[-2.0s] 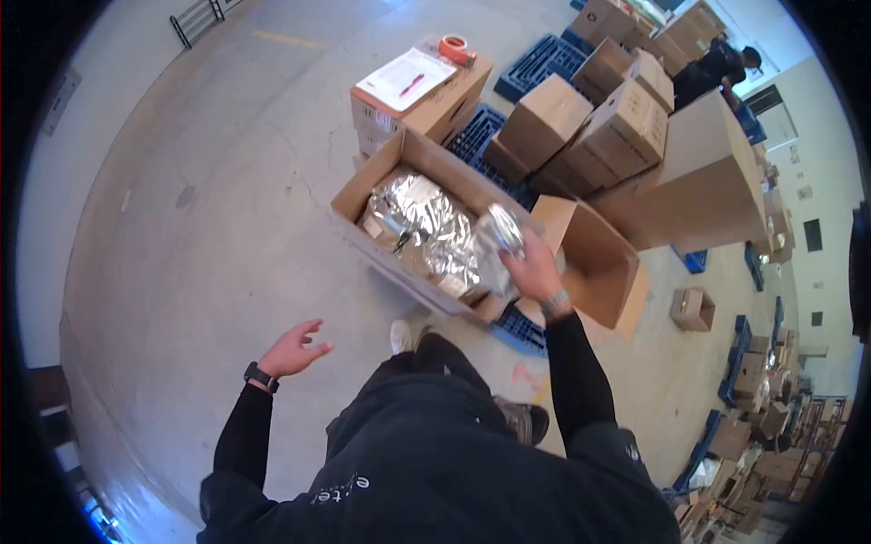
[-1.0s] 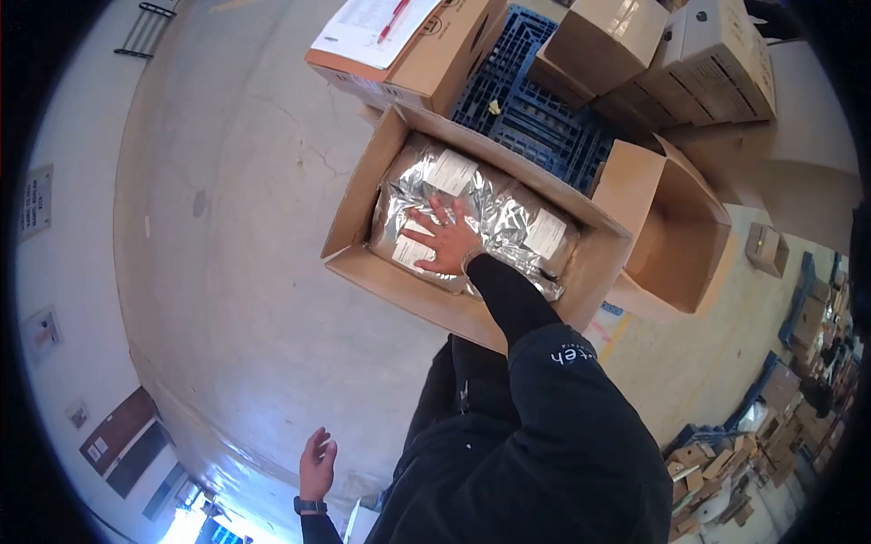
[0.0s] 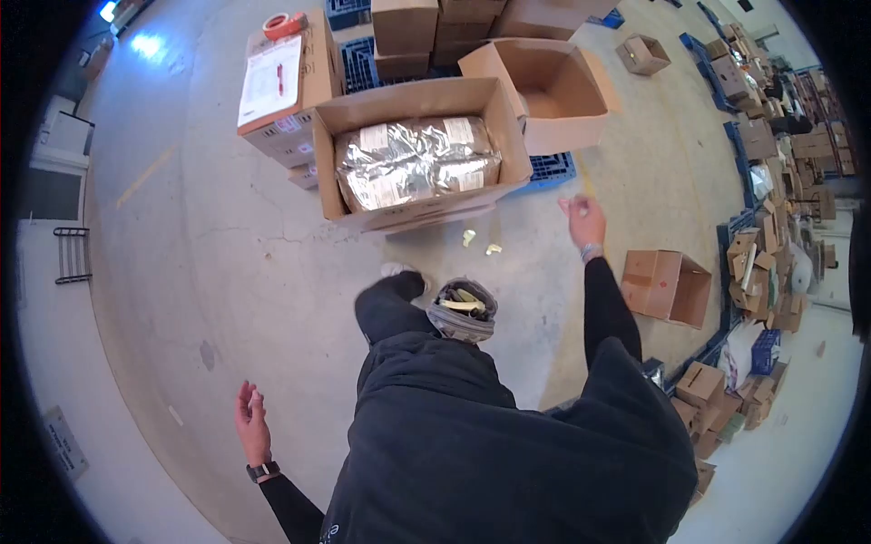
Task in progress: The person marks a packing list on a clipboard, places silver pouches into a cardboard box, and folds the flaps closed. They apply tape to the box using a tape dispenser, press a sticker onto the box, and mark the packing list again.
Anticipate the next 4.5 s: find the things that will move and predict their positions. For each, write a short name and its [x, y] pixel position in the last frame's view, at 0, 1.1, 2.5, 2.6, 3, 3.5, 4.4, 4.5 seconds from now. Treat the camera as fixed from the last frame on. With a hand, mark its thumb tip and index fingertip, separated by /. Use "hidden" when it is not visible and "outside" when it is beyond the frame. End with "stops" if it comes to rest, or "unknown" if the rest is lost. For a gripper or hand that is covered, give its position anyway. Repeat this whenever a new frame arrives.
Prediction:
cardboard packing box with handling symbols: [419, 152] [419, 152] [418, 155] [418, 157] [394, 146] [390, 121] [401, 136] [401, 136]
right hand: [568, 200]/[573, 197] [541, 249]/[546, 249] [393, 210]/[409, 211] [393, 212]/[411, 212] [417, 203]/[432, 196] [366, 188]/[389, 171] [361, 171]/[383, 154] [366, 168]/[385, 152]

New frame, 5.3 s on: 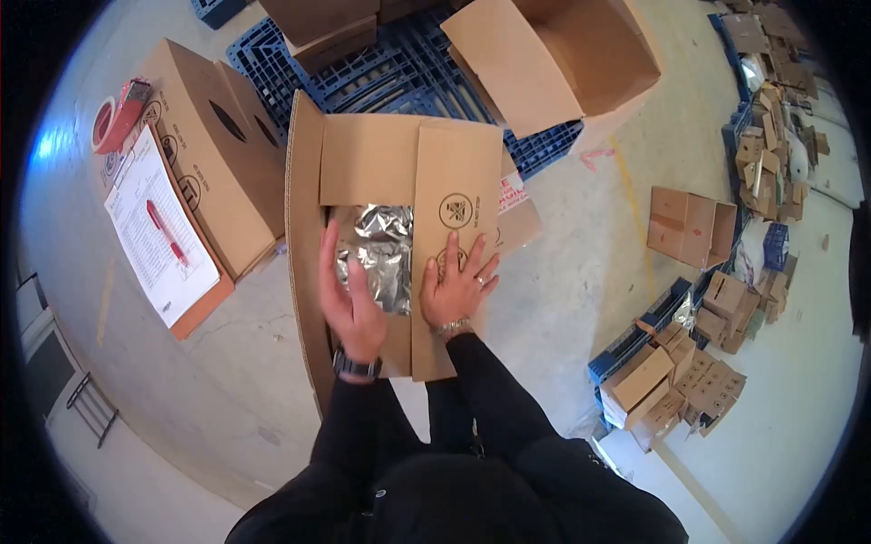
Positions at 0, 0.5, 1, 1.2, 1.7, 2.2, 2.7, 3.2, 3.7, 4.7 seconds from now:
cardboard packing box with handling symbols: [395, 245] [411, 246] [411, 241] [408, 243] [430, 292] stops
silver foil pouch: [438, 293] [438, 293] [438, 293] [438, 293] [438, 293] [438, 293] [438, 293] [438, 293] [451, 312] [476, 352]
left hand: [342, 263]/[327, 229] [397, 274]/[367, 239] [400, 263]/[382, 229] [404, 263]/[382, 226] [321, 310]/[305, 260] [380, 234]/[362, 216] [385, 223]/[354, 194] [372, 254]/[338, 234] [388, 325]/[352, 297] [448, 316]/[443, 310]
right hand: [432, 264]/[454, 235] [434, 263]/[454, 234] [429, 264]/[447, 236] [431, 266]/[450, 238] [417, 355]/[448, 319] [400, 287]/[455, 239] [414, 251]/[452, 223] [427, 279]/[454, 246] unknown

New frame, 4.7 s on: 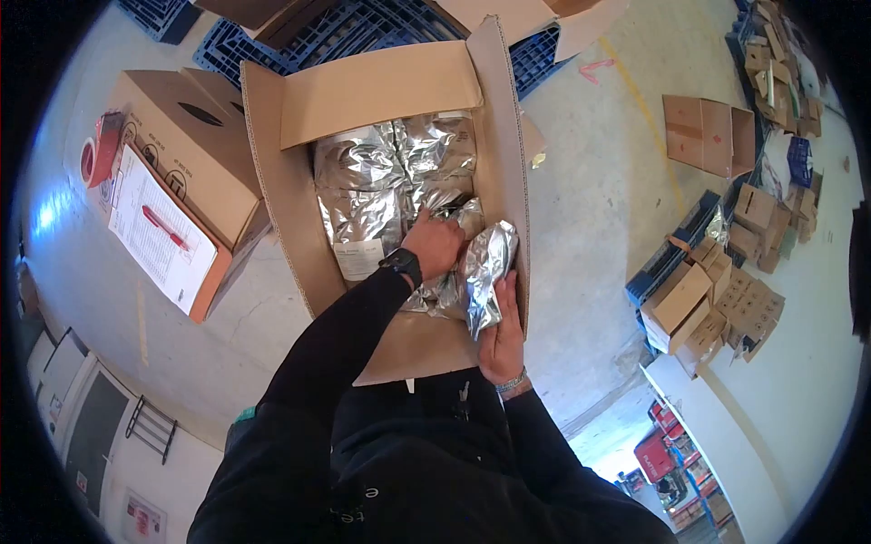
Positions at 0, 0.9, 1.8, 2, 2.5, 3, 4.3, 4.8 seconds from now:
cardboard packing box with handling symbols: [395, 207] [395, 207] [395, 207] [395, 207] [395, 207] [395, 207] [395, 207] [393, 179]
silver foil pouch: [487, 275] [335, 248] [326, 265] [328, 261] [402, 286] [428, 277] [441, 204] [441, 204]
left hand: [453, 242]/[448, 236] [304, 249]/[302, 280] [317, 269]/[312, 297] [322, 270]/[317, 295] [379, 246]/[344, 246] [324, 186]/[333, 177] [444, 195]/[448, 160] [404, 160]/[391, 125]
right hand: [493, 317]/[499, 280] [438, 209]/[465, 207] [435, 231]/[472, 214] [401, 230]/[441, 200] [440, 302]/[430, 237] [438, 322]/[463, 276] [419, 312]/[456, 259] [400, 261]/[406, 212]

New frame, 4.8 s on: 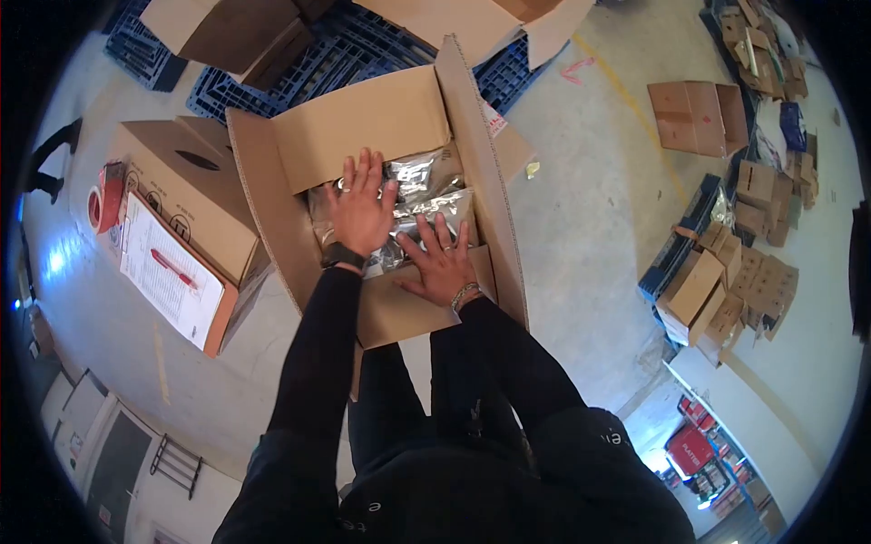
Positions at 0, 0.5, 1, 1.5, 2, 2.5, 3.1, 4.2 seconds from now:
cardboard packing box with handling symbols: [381, 204] [375, 202] [365, 207] [366, 202] [379, 202] [377, 212] [379, 216] [368, 220]
left hand: [392, 185]/[375, 153] [388, 198]/[372, 172] [366, 204]/[360, 179] [302, 272]/[304, 248] [386, 232]/[353, 201] [382, 244]/[341, 207] [449, 219]/[438, 196] [416, 303]/[398, 266]
right hand: [401, 283]/[400, 235] [408, 287]/[430, 234] [417, 234]/[443, 190] [412, 230]/[438, 191] [411, 228]/[438, 188] [424, 225]/[451, 185] [472, 234]/[481, 201] [413, 248]/[427, 210]

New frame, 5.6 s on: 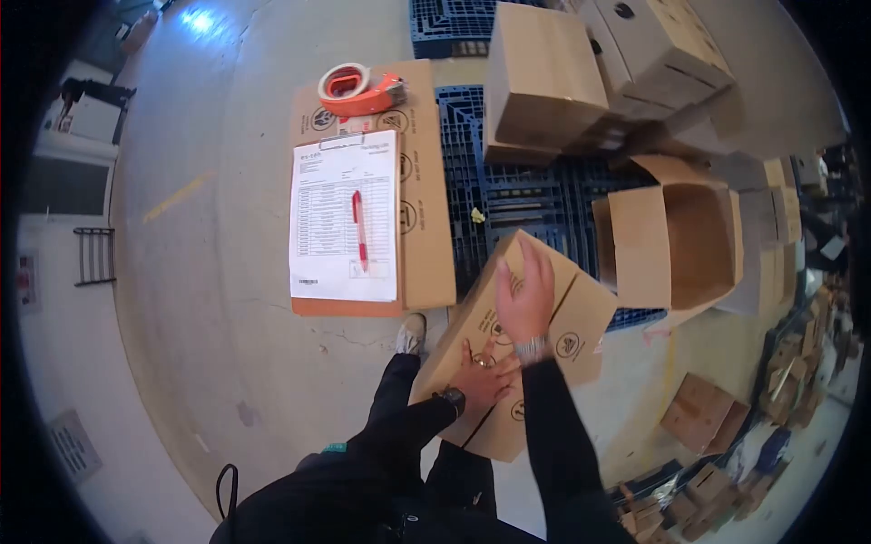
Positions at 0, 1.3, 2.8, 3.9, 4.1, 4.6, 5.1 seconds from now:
cardboard packing box with handling symbols: [514, 343] [535, 354] [523, 342] [533, 357] [540, 348] [531, 335] [521, 347]
orange tape dispenser with fragile tape: [359, 90] [620, 400] [519, 376] [615, 291] [609, 253] [590, 236] [588, 257]
left hand: [506, 393]/[514, 371] [508, 393]/[520, 365] [487, 343]/[492, 314] [559, 288]/[549, 246] [563, 288]/[553, 244] stops
right hand: [501, 268]/[517, 244] [638, 408]/[635, 376] [530, 361]/[537, 319] [604, 286]/[616, 257] [596, 248]/[608, 228] [581, 219]/[581, 222] [576, 245]/[586, 244]

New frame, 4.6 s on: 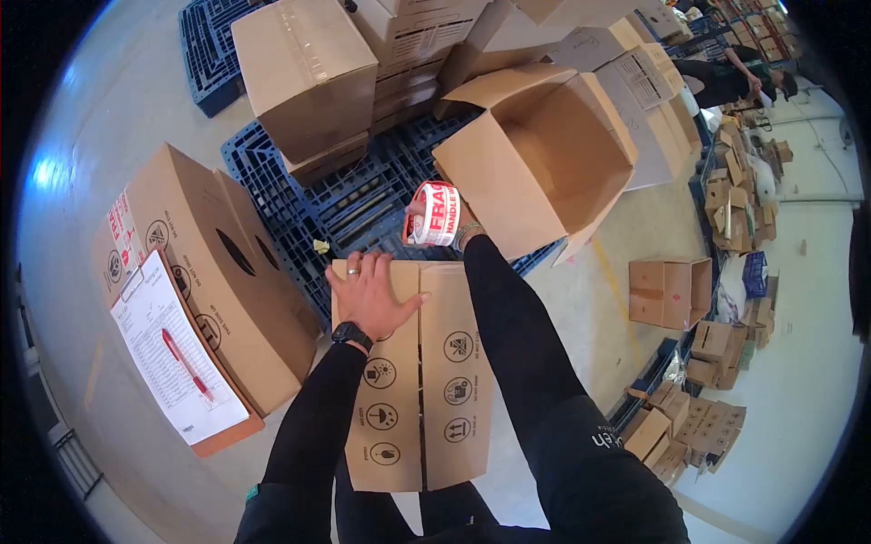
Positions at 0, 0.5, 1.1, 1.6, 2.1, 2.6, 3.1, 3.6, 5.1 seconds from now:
cardboard packing box with handling symbols: [415, 370] [419, 403] [462, 443] [468, 445] [474, 447] [385, 376] [397, 388] [440, 428] [474, 452]
orange tape dispenser with fragile tape: [431, 216] [438, 247] [432, 448] [416, 493] [441, 517] [427, 210] [420, 224] [417, 503] hidden
left hand: [421, 296]/[385, 257] [418, 296]/[385, 253] [419, 366]/[409, 332] unknown
right hand: [407, 207]/[412, 208] [412, 243]/[424, 235] [426, 435]/[424, 419] [415, 484]/[414, 474] [426, 502]/[419, 503] [397, 205]/[403, 202] [392, 226]/[400, 219] [410, 482]/[411, 467] unknown

